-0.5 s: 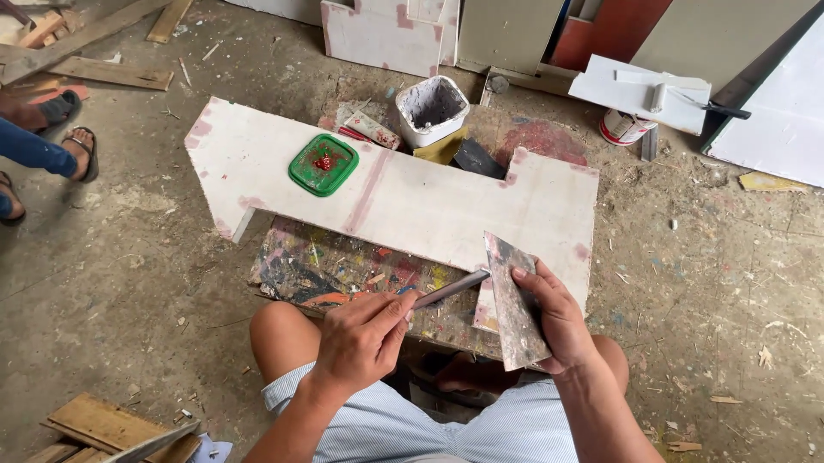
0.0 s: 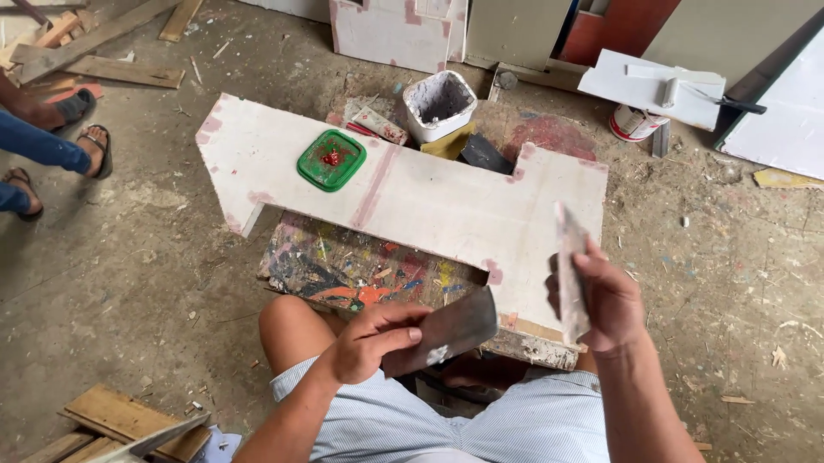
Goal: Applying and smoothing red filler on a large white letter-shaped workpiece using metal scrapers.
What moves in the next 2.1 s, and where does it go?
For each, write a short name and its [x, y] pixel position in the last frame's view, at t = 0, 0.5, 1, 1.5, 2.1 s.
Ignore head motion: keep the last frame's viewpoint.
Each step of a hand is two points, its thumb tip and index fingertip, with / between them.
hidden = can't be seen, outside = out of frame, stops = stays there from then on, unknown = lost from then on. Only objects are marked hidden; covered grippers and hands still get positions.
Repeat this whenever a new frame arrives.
dark metal scraper blade: [444, 332] [437, 314] [441, 336] [434, 276] [426, 269]
wide stained metal scraper blade: [572, 274] [523, 263] [493, 279] [552, 266] [501, 333]
left hand: [417, 333]/[438, 325] [429, 325]/[456, 333] [452, 335]/[460, 333] [433, 291]/[433, 279] [423, 282]/[421, 275]
right hand: [576, 265]/[564, 234] [529, 256]/[532, 224] [500, 267]/[513, 233] [573, 265]/[577, 257] [502, 309]/[486, 312]

